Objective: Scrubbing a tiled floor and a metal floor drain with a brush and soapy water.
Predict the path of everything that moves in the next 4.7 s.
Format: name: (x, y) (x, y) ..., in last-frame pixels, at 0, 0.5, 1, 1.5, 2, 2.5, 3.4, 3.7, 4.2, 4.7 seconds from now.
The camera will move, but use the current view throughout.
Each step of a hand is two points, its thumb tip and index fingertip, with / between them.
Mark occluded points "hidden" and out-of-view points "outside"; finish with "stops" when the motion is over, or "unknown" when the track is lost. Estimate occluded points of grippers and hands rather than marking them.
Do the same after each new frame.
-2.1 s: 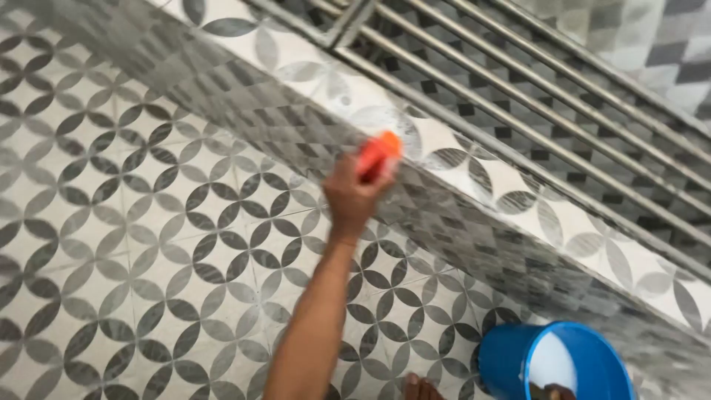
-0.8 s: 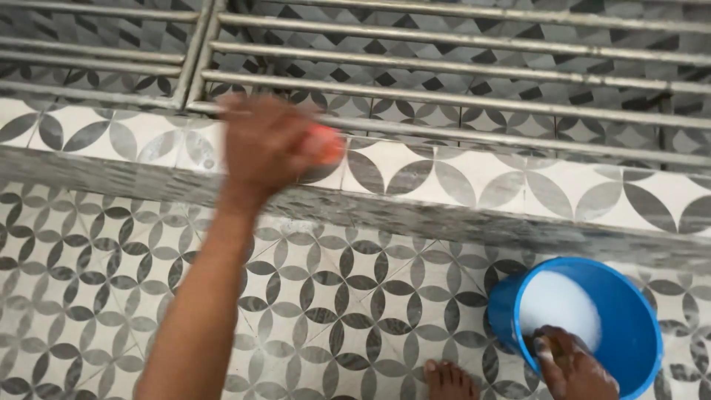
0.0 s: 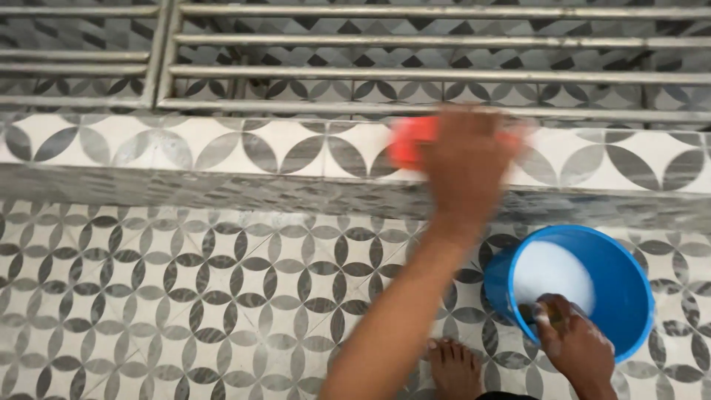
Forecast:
orange-red scrub brush: (453, 142) (200, 119) (395, 121) (229, 116) (404, 153) (368, 172) (351, 183) (281, 190) (441, 201) (289, 191)
left hand: (525, 133)/(495, 127) (229, 80)/(211, 94) (459, 104)/(428, 95) (265, 74)/(243, 80) (466, 132)/(437, 133) (419, 193)/(399, 171) (395, 201)/(357, 190) (292, 196)/(281, 203) (452, 213)/(452, 218) (298, 197)/(294, 204)
right hand: (538, 311)/(542, 299) (526, 319)/(524, 306) (546, 313)/(553, 302) (541, 317)/(542, 304) (546, 295)/(554, 301) (549, 297)/(556, 303) (545, 306)/(548, 302) (544, 304)/(540, 296) (558, 317)/(546, 296) (556, 314)/(543, 296)

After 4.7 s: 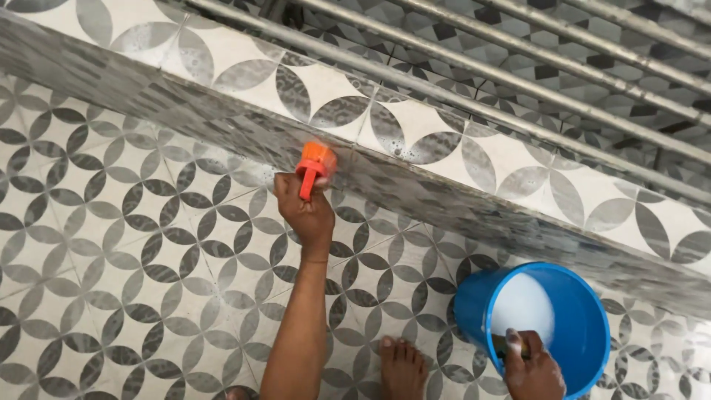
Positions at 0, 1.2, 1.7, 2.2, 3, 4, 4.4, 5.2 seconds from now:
orange-red scrub brush: (315, 166) (387, 211) (354, 198) (363, 198) (431, 222) (447, 225) (491, 223) (454, 211)
left hand: (323, 175)/(315, 180) (392, 220)/(391, 214) (355, 206)/(350, 203) (360, 210)/(359, 206) (442, 230)/(441, 233) (456, 238)/(459, 227) (490, 243)/(504, 222) (462, 222)/(469, 207)
right hand: (516, 349)/(510, 330) (511, 346)/(507, 327) (509, 344)/(506, 328) (514, 335)/(516, 337) (516, 347)/(513, 334) (517, 334)/(519, 339) (522, 339)/(520, 340) (520, 329)/(521, 333)

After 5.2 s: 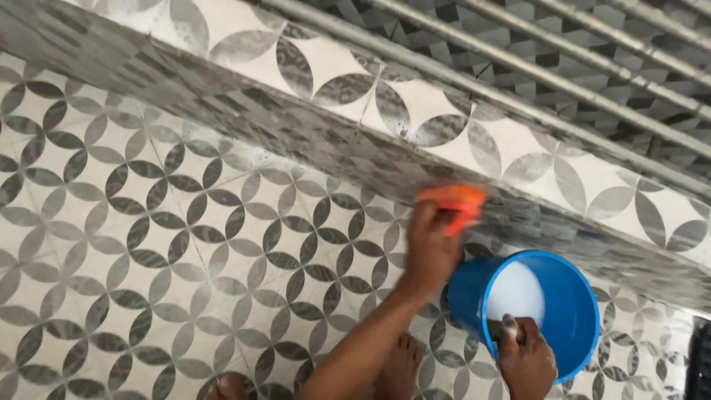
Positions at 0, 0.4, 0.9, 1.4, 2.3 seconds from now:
orange-red scrub brush: (453, 204) (423, 210) (380, 193) (352, 148) (284, 118)
left hand: (461, 216)/(470, 200) (423, 229)/(433, 212) (391, 207)/(389, 200) (371, 165)/(364, 162) (305, 140)/(298, 139)
right hand: (512, 323)/(513, 327) (505, 334)/(502, 319) (498, 326)/(496, 323) (498, 337)/(497, 321) (489, 316)/(492, 312)

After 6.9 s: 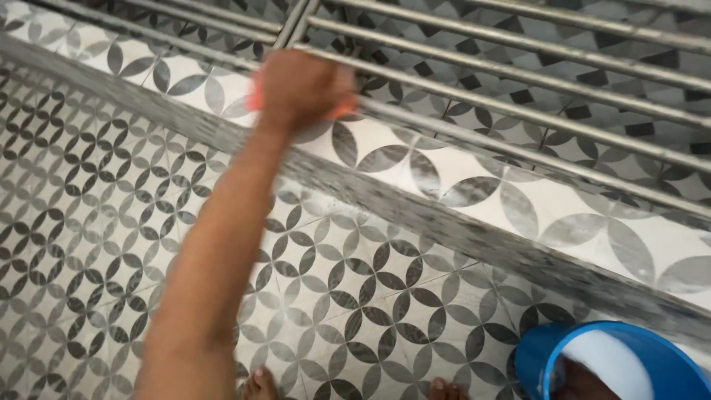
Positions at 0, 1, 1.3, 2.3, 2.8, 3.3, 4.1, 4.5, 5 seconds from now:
orange-red scrub brush: (300, 98) (535, 167) (356, 113) (233, 80) (389, 117) (307, 127) (257, 96) (201, 88) (325, 115)
soapy yellow-green sponge: hidden (554, 384) (555, 387) hidden hidden hidden (270, 17) (324, 75) (617, 264)
left hand: (355, 90)/(324, 84) (634, 182)/(616, 182) (411, 87)/(383, 99) (273, 53)/(254, 67) (455, 148)/(432, 140) (365, 128)/(347, 132) (244, 65)/(239, 77) (199, 74)/(184, 68) (360, 113)/(343, 96)
right hand: outside/(545, 392) outside/(539, 375) outside/(539, 371) unknown

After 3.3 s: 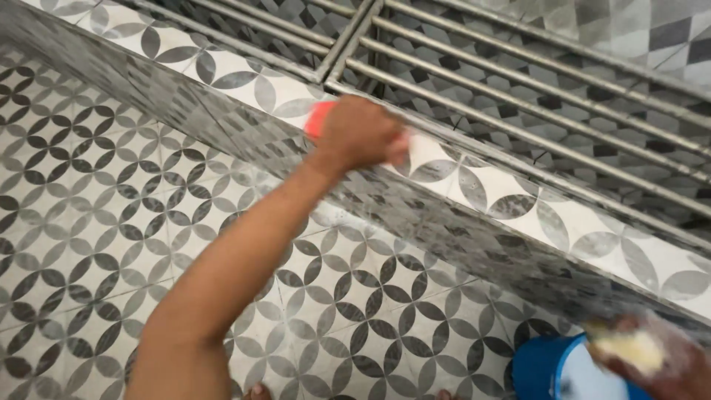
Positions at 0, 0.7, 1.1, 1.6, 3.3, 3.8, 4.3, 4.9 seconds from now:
orange-red scrub brush: (347, 127) (292, 90) (232, 72) (363, 118) (305, 148) (336, 153) (336, 147) (347, 187)
soapy yellow-green sponge: hidden (327, 15) (386, 79) (615, 281) hidden hidden hidden hidden
left hand: (406, 135)/(384, 137) (287, 57)/(276, 68) (233, 58)/(217, 48) (399, 121)/(385, 103) (319, 163)/(322, 159) (344, 162)/(336, 154) (339, 154)/(342, 153) (352, 197)/(352, 193)

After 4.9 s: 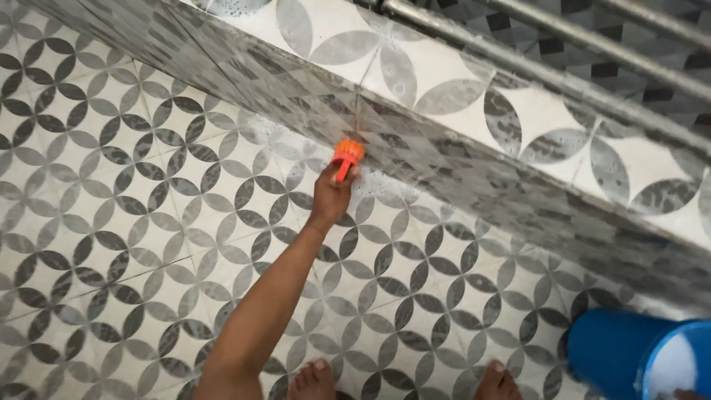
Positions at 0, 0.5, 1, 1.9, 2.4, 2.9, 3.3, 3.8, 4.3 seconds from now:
orange-red scrub brush: (348, 157) (306, 138) (456, 224) (340, 167) (447, 170) (372, 159) (378, 170) (441, 173) (399, 171)
soapy yellow-green sponge: hidden outside outside (667, 397) outside outside outside outside outside
left hand: (355, 169)/(354, 164) (315, 159)/(315, 147) (466, 242)/(470, 236) (354, 178)/(357, 171) (441, 180)/(442, 176) (373, 179)/(374, 168) (387, 188)/(392, 176) (446, 201)/(449, 185) (417, 186)/(416, 181)
right hand: (496, 363)/(493, 379) (495, 369)/(490, 385) (492, 365)/(491, 373) (494, 362)/(492, 367) (492, 363)/(495, 368) (493, 369)/(501, 363) (491, 369)/(495, 372) (666, 396)/(679, 397) outside

